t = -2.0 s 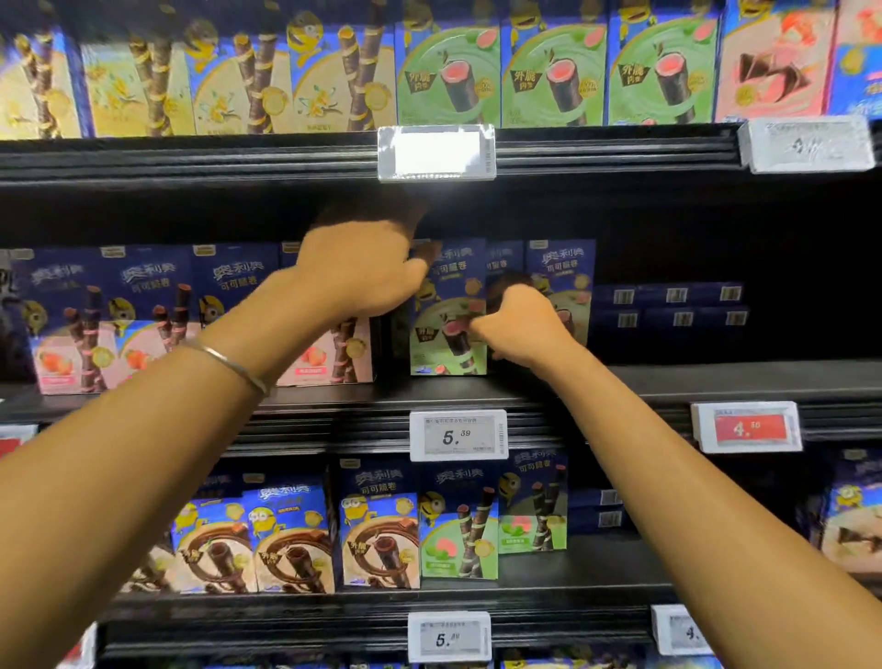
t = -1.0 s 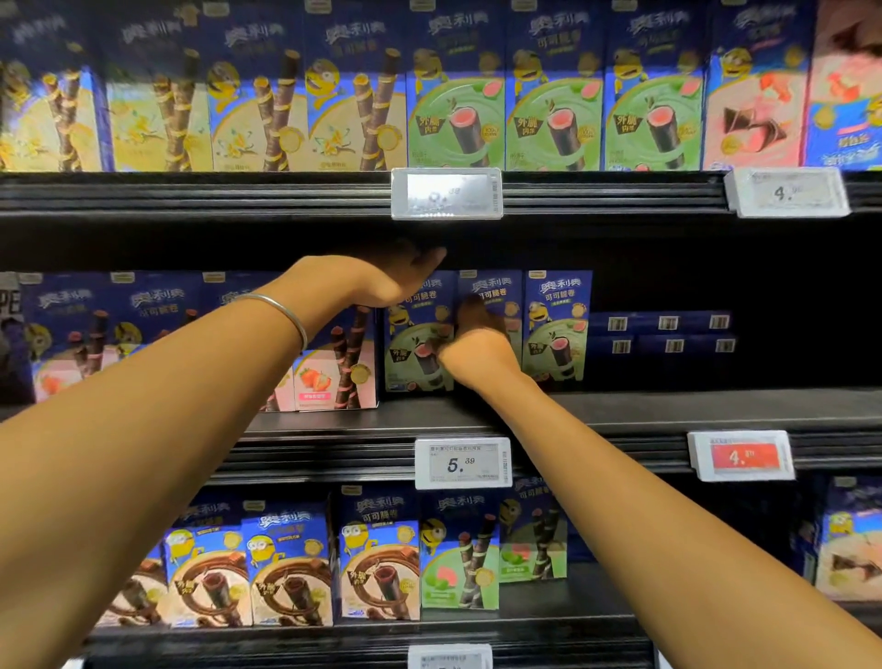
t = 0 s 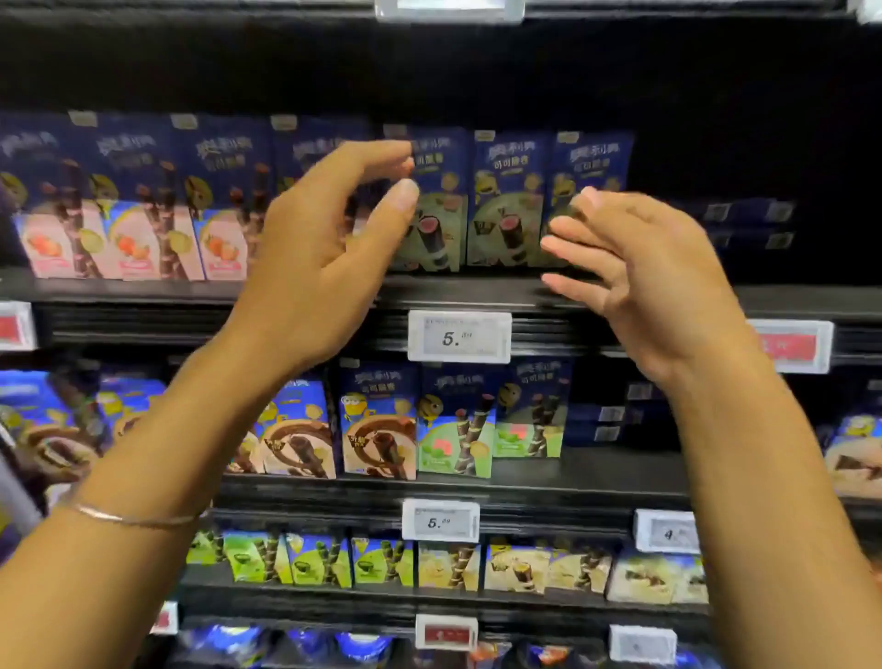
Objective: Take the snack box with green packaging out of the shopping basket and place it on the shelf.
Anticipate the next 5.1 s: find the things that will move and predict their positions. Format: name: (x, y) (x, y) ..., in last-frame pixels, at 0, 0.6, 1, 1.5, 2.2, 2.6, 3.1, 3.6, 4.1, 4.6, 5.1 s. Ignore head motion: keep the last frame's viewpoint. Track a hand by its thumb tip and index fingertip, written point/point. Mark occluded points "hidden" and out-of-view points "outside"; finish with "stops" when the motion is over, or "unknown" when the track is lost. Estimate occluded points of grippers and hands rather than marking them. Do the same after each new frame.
left hand: (396, 186)/(406, 157) outside outside outside outside outside outside outside outside outside outside
right hand: (581, 199)/(566, 204) outside outside outside outside outside outside outside outside outside outside

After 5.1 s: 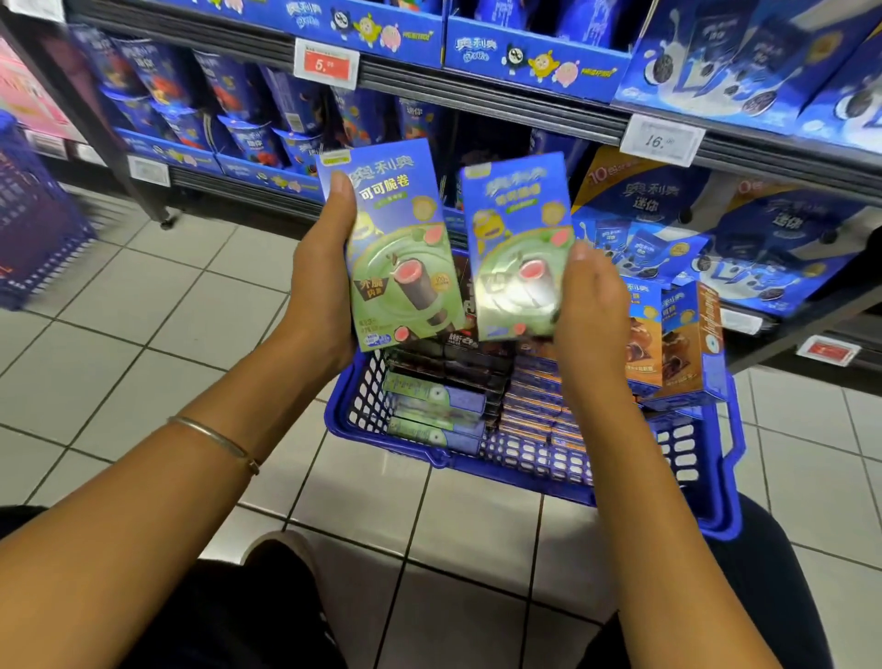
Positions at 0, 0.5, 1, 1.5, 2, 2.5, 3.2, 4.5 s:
green and blue Oreo wafer roll box: (395, 246) (372, 259) (391, 245) (411, 231) (434, 214) (430, 226) (441, 237) hidden
green and blue Oreo wafer roll box: (520, 248) (444, 256) (441, 264) (435, 273) (371, 206) (373, 214) (387, 221) (390, 237)
green and blue Oreo wafer roll box: (434, 393) (434, 393) (434, 393) (434, 393) (414, 394) (411, 415) (426, 418) (528, 90)
left hand: (344, 187)/(403, 201) (377, 205)/(424, 229) (371, 206)/(419, 254) (446, 247)/(430, 247) (340, 169)/(420, 184) (357, 184)/(424, 203) (367, 190)/(432, 203) (384, 193)/(395, 217)
right hand: (578, 245)/(545, 266) (505, 263)/(476, 254) (493, 264)/(482, 227) (505, 268)/(491, 245) (447, 418)/(442, 380) (422, 438)/(430, 405) (432, 438)/(455, 404) (526, 162)/(569, 167)

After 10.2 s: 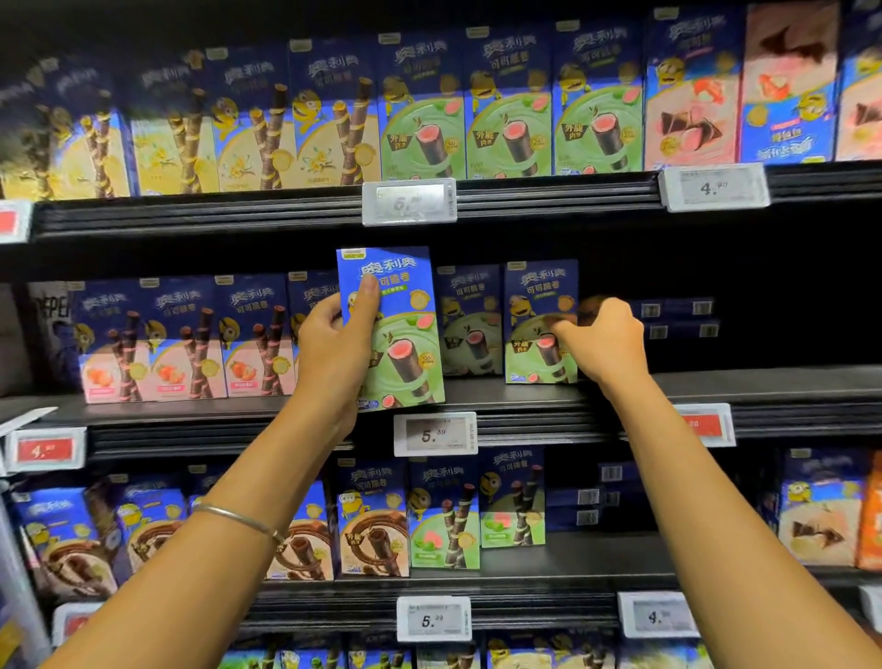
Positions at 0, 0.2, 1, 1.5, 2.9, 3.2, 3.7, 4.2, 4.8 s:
green and blue Oreo wafer roll box: hidden hidden hidden hidden (302, 342) (308, 342) (342, 333) (471, 312) (483, 325)
green and blue Oreo wafer roll box: (391, 328) (392, 331) (410, 332) (412, 338) (421, 326) (406, 326) stops
left hand: (369, 278)/(380, 301) (370, 282)/(382, 303) (387, 282)/(395, 306) (389, 288)/(388, 307) (255, 311)/(264, 315) (260, 312)/(272, 316) (300, 300)/(308, 305) (402, 302)/(396, 278) (410, 341)/(413, 253)
right hand: (554, 320)/(574, 318) (562, 322)/(582, 321) (573, 329)/(582, 320) (441, 304)/(454, 307) (443, 325)/(458, 324) (429, 329)/(442, 327) (398, 309)/(407, 314) (493, 322)/(500, 313) (507, 328)/(525, 331)

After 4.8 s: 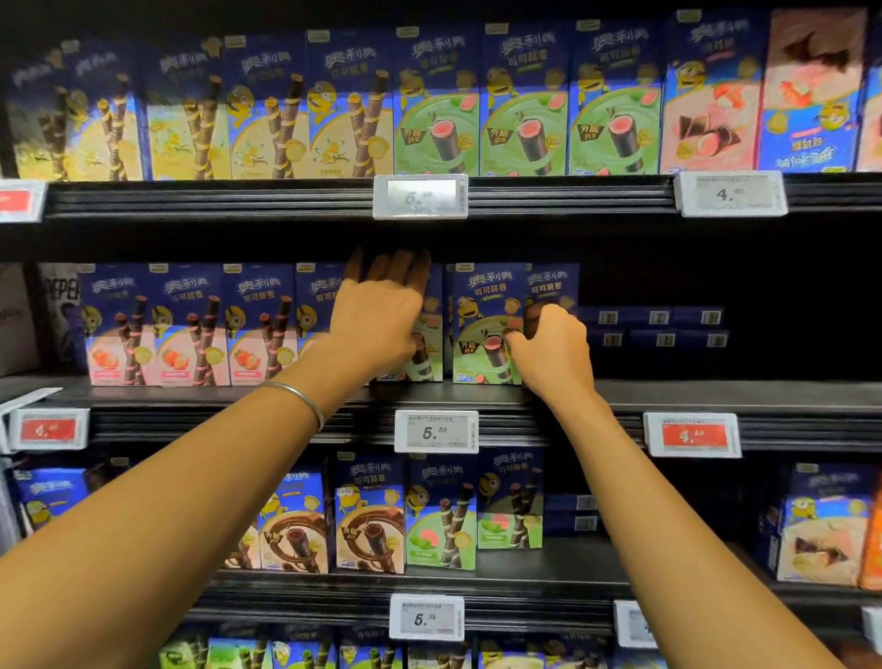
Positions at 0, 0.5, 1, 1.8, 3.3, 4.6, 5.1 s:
left hand: (415, 337)/(422, 248) (421, 338)/(424, 248) (420, 340)/(419, 246) (328, 480)/(304, 432) outside outside outside
right hand: (513, 328)/(531, 332) (507, 331)/(520, 328) (498, 326)/(521, 328) (566, 416)/(563, 401) outside outside outside

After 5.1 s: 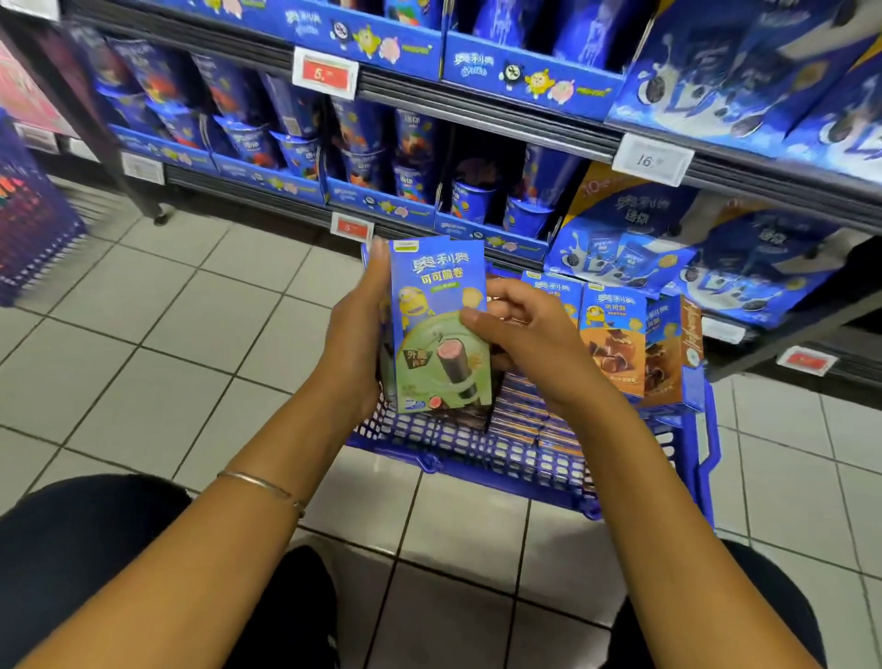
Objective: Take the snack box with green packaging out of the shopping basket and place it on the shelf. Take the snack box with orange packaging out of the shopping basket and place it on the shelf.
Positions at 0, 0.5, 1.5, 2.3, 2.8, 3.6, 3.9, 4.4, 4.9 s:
green and blue Oreo wafer roll box: (440, 326) outside hidden hidden hidden hidden hidden hidden hidden
green and blue Oreo wafer roll box: (387, 331) outside hidden hidden hidden hidden hidden hidden hidden
left hand: (378, 244)/(431, 271) outside unknown
right hand: (465, 308)/(463, 289) outside unknown

